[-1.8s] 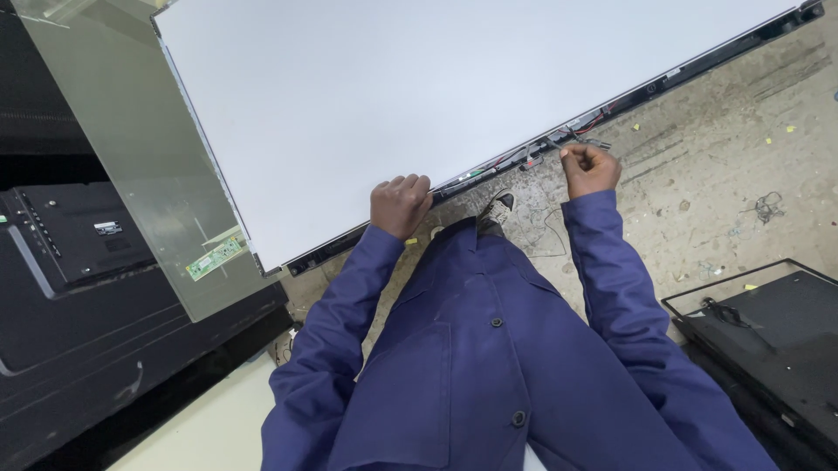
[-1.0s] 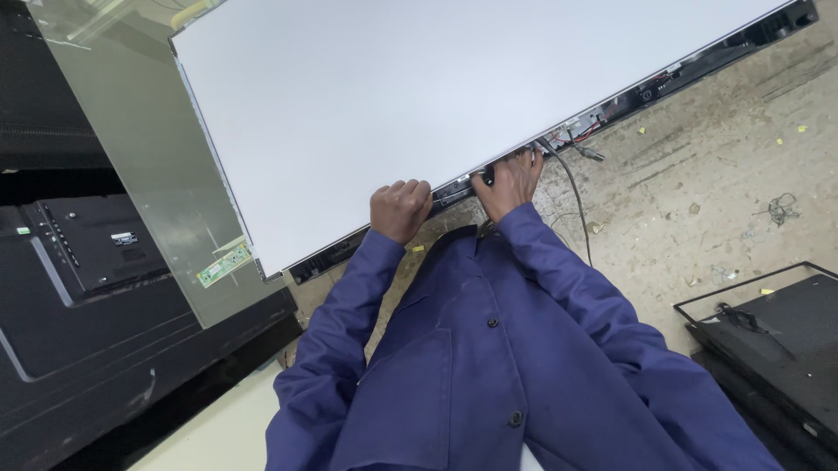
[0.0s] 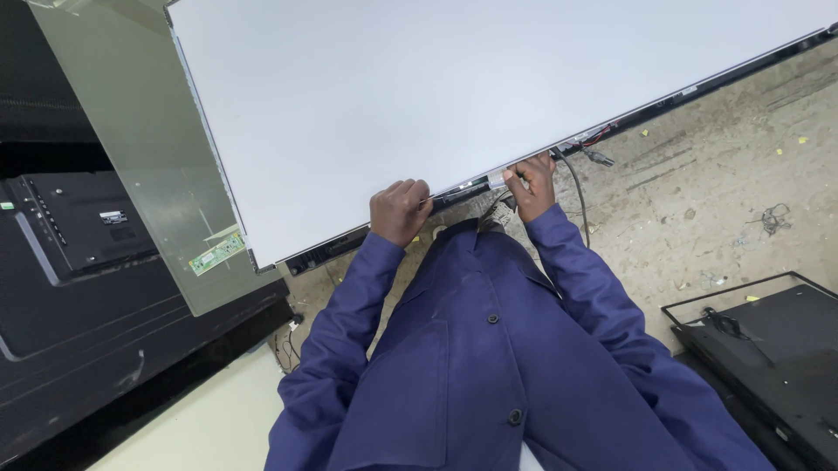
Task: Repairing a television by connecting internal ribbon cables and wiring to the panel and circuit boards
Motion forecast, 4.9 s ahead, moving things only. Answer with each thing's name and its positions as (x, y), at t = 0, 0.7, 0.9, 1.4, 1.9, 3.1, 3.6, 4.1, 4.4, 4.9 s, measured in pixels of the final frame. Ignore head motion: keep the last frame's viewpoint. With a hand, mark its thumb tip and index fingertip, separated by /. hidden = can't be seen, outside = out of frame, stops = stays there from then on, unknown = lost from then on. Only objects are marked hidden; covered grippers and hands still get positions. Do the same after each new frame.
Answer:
large white TV backlight panel: (426, 72) (411, 77) (416, 78) (404, 87) (398, 92) (413, 74) (405, 72) (381, 80) stops
white flat ribbon cable: (496, 179) (500, 185) (492, 189) (487, 190) (488, 189) (518, 181) (502, 185) stops
left hand: (432, 199)/(421, 202) (430, 201)/(420, 202) (434, 202)/(421, 203) (433, 204)/(424, 203) (432, 203)/(425, 202) (431, 205)/(424, 201) (434, 204)/(427, 202) (430, 205)/(427, 203) (435, 222)/(432, 215) (479, 188)/(495, 192)
right hand: (504, 175)/(513, 184) (508, 181)/(515, 191) (510, 179)/(517, 190) (518, 197)/(517, 198) (496, 188)/(495, 198) (526, 182)/(524, 187) (515, 187)/(512, 192) (527, 188)/(520, 196) (528, 183)/(523, 191) (509, 187)/(513, 199)

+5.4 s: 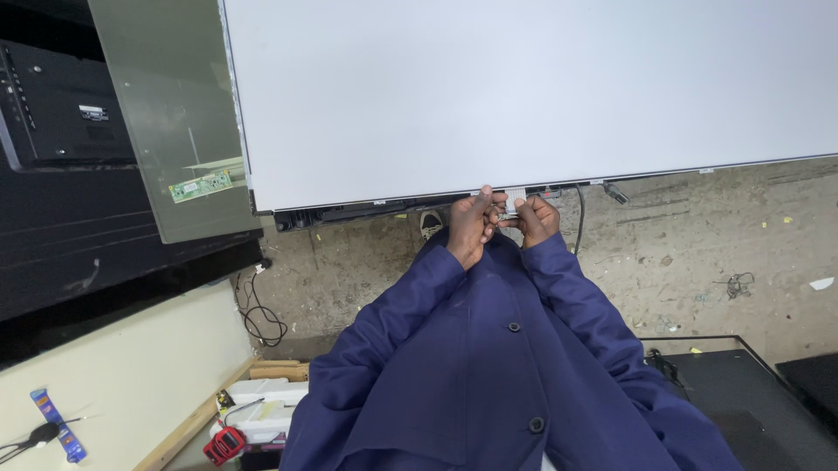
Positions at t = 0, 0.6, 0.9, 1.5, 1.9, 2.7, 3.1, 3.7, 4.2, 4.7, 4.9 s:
large white TV backlight panel: (511, 79) (511, 79) (511, 79) (511, 79) (511, 79) (511, 79) (511, 79) (511, 79) (511, 79) (511, 79) (549, 46)
left hand: (488, 187)/(504, 195) (465, 228)/(474, 229) (396, 243)/(406, 237) (291, 384)/(293, 372) (303, 421)/(298, 415) outside (412, 450)/(413, 455) (393, 379)/(401, 383) (443, 270)/(454, 269) (532, 182)/(528, 173) (549, 180)/(547, 167)
right hand: (517, 201)/(517, 211) (525, 211)/(516, 222) (467, 215)/(468, 219) (320, 278)/(325, 279) (271, 373)/(275, 368) (369, 452)/(369, 444) (404, 454)/(403, 449) (422, 411)/(421, 406) (481, 341)/(475, 339) (605, 208)/(610, 203) (623, 170)/(625, 165)

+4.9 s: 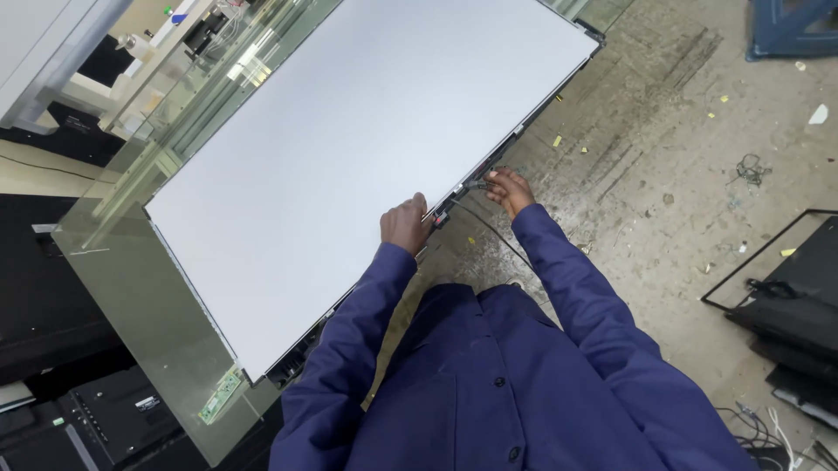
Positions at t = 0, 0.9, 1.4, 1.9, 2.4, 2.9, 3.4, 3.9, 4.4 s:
large white TV backlight panel: (360, 150) (367, 158) (363, 161) (367, 169) (359, 172) (355, 173) (357, 168) stops
red and black wire with dark connector: (477, 184) (481, 187) (480, 187) (474, 186) (475, 176) (483, 168) (471, 178) (463, 182) (463, 182)
left hand: (431, 218)/(420, 212) (439, 210)/(430, 202) (410, 243)/(400, 234) (375, 278)/(361, 271) (370, 275)/(364, 275) (369, 274)/(363, 276) stops
right hand: (491, 174)/(494, 170) (485, 176)/(488, 178) (489, 175)/(489, 180) (485, 176)/(486, 179) (479, 183)/(480, 174) (501, 151)/(508, 149) (483, 168)/(497, 168) (486, 173)/(494, 165) (477, 181)/(484, 165)

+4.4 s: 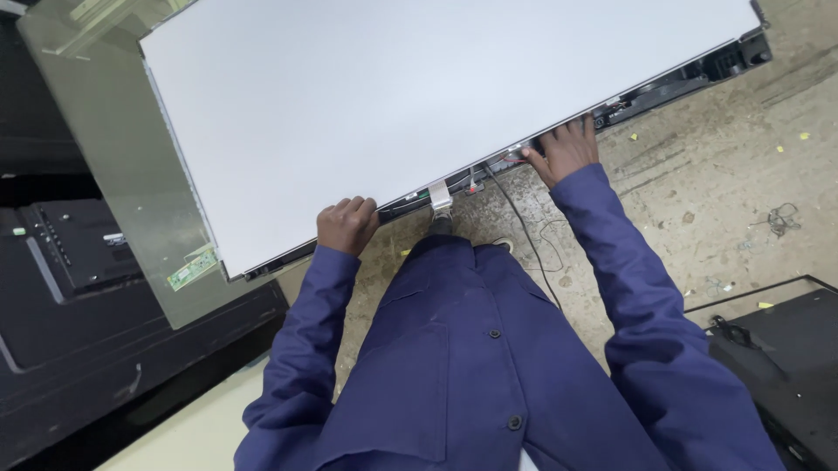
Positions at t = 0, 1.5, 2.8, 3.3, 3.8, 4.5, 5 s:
left hand: (373, 211)/(368, 214) (379, 214)/(375, 214) (382, 218)/(374, 218) (412, 250)/(407, 242) (440, 286)/(436, 282) (410, 283)/(415, 274) (248, 281)/(258, 278)
right hand: (528, 153)/(543, 137) (449, 184)/(443, 192) (456, 199)/(448, 206) (457, 203)/(450, 208) (492, 229)/(484, 229) (505, 279)/(502, 273) (399, 283)/(392, 280)

